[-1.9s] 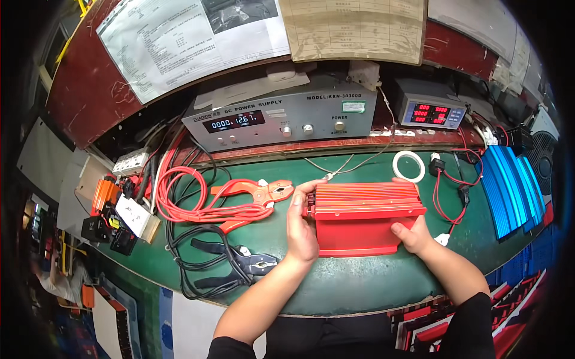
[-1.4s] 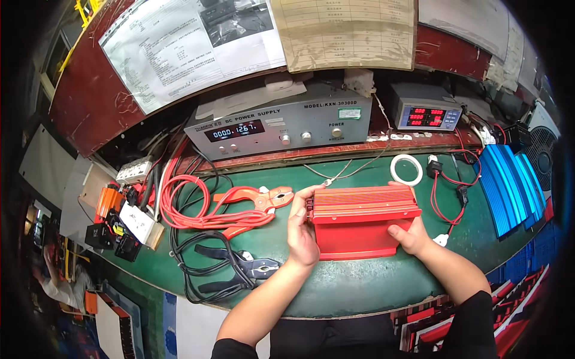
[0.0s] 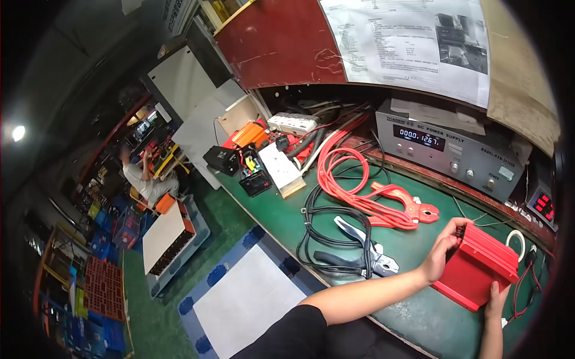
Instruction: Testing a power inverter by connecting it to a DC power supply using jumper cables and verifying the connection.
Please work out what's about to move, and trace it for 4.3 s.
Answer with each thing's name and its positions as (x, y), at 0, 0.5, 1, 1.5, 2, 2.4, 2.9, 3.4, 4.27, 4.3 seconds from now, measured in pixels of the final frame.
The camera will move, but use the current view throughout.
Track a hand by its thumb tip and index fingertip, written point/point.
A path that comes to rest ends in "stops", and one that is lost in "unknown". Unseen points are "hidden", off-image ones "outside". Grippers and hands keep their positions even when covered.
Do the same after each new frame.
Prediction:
red power inverter: (474, 267) (476, 265) (477, 264) (475, 266) (476, 265) (478, 267) (470, 271) (471, 267) (465, 277) (466, 277)
left hand: (454, 236)/(469, 223) (458, 231)/(469, 221) (457, 232)/(471, 222) (457, 227)/(472, 225) (457, 228)/(470, 221) (460, 225)/(473, 224) (450, 220)/(454, 219) (447, 221)/(449, 219) (443, 232)/(445, 224) (443, 231)/(446, 224)

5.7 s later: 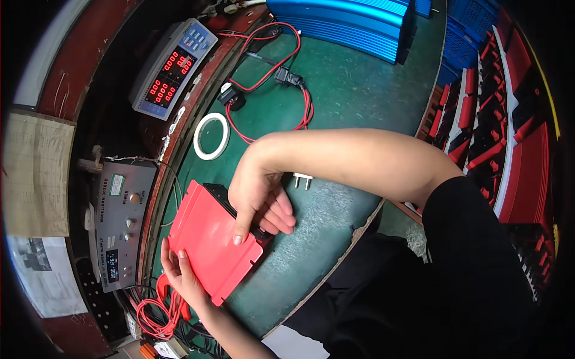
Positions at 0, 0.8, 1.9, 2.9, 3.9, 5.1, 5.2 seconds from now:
coiled black jumper cable with large clamp: (204, 339) (204, 339) (222, 337) (202, 336) stops
coiled red jumper cable with large clamp: (164, 311) (164, 311) (164, 311) (162, 294) (162, 308) stops
left hand: (179, 250)/(165, 237) (208, 272)/(186, 260) (229, 330)/(203, 319) (189, 287)/(159, 273) (256, 263)/(216, 261) (257, 258)/(217, 256) (258, 258)/(218, 256)
right hand: (238, 245)/(280, 227) (209, 200)/(207, 192) (226, 215)/(213, 216) (223, 225)/(210, 222) (118, 187)/(125, 186) unknown

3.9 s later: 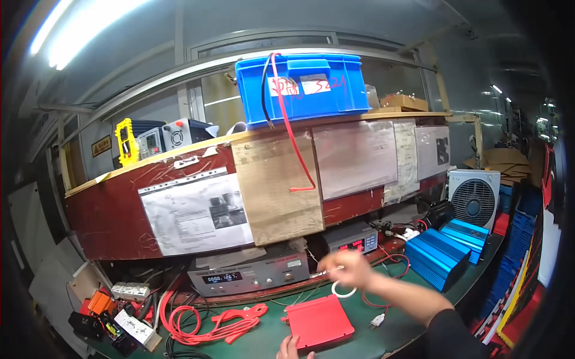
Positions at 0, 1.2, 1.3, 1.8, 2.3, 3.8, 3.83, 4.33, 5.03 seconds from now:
large blue plastic bin: (301, 88) (301, 88) (301, 88) (298, 89) (306, 87) (325, 134) (326, 135) (328, 136) (314, 180)
black cable with brass clamp: hidden hidden hidden hidden hidden (349, 145) (348, 144) outside (138, 285)
thin red cable with brass clamp: (287, 126) (312, 58) (315, 57) (305, 256) stops
left hand: (313, 354)/(296, 337) (317, 351)/(300, 334) (317, 352)/(301, 335) (317, 352)/(301, 335) (314, 349)/(299, 335) (286, 165)/(293, 142) (291, 161)/(297, 142) (172, 30)/(173, 36) (103, 316)/(109, 306)
right hand: (328, 268)/(326, 270) (313, 25)/(308, 31) (309, 27)/(306, 33) (291, 60)/(298, 49) (278, 58)/(305, 51) (314, 216)/(346, 192) (314, 216)/(345, 192) (308, 210)/(338, 147) (309, 188)/(346, 138)

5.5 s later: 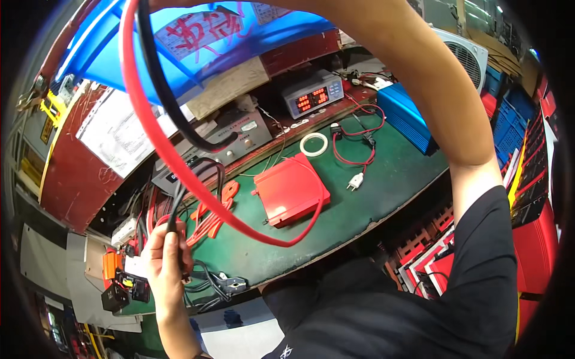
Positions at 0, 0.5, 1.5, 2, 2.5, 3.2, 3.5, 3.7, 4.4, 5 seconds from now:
large blue plastic bin: (198, 40) (200, 10) outside outside outside outside outside outside outside outside
black cable with brass clamp: (184, 188) (308, 206) (363, 198) (352, 202) stops
thin red cable with brass clamp: (166, 153) (166, 153) (166, 153) (166, 153) (166, 153) (166, 153) (166, 153) (166, 153) (89, 147) outside
thick red cable with brass clamp: (58, 49) (58, 49) (58, 49) (108, 22) hidden hidden outside outside (69, 56) (69, 56)
left hand: (169, 233)/(178, 227) (262, 250)/(271, 238) (278, 182)/(284, 166) (101, 46)/(90, 16) unknown

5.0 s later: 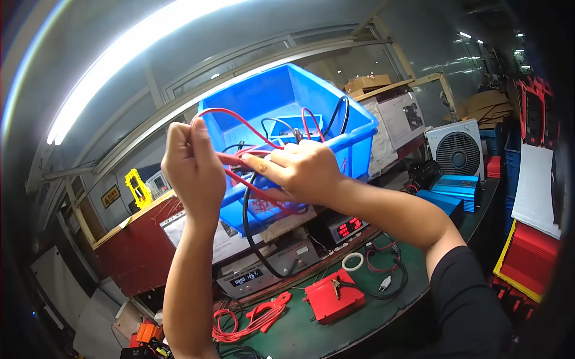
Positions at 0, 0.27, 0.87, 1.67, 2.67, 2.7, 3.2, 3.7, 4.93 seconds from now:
large blue plastic bin: (283, 144) (284, 140) (283, 142) (282, 142) (282, 142) (282, 142) (284, 144) (283, 145) (256, 130)
thin red cable with brass clamp: (205, 130) (228, 164) (220, 221) (225, 234) (233, 222) (233, 222) (229, 179) (198, 198) (381, 330)
left hand: (201, 117)/(201, 143) (223, 143)/(214, 137) (280, 151)/(262, 157) (268, 154)/(267, 152) (277, 171)/(279, 168) (279, 169)/(282, 165) (266, 136)/(265, 137) (198, 85)/(193, 104) outside
right hand: (258, 193)/(248, 157) (260, 202)/(264, 170) (258, 210)/(266, 184) (261, 204)/(271, 179) (262, 206)/(270, 182) (262, 206)/(270, 181) (262, 205)/(275, 178) (263, 205)/(278, 175) (216, 129)/(235, 102)

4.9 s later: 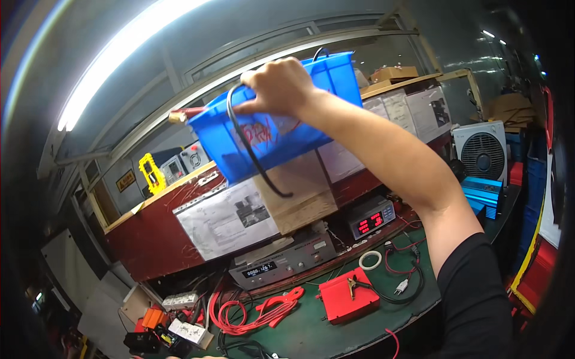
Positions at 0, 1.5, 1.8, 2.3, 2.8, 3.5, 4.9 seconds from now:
large blue plastic bin: (277, 117) (275, 93) (276, 93) (272, 99) (277, 126) hidden hidden
thin red cable with brass clamp: (394, 341) hidden hidden (285, 350) outside (307, 357) outside
left hand: outside (274, 354)/(291, 356) (277, 352)/(297, 356) (281, 357)/outside (304, 357)/outside (307, 348)/(307, 342) outside
right hand: (233, 114)/(255, 86) (240, 85)/(259, 64) (242, 82)/(255, 65) (260, 80)/(258, 63) (307, 357)/(298, 326) outside outside

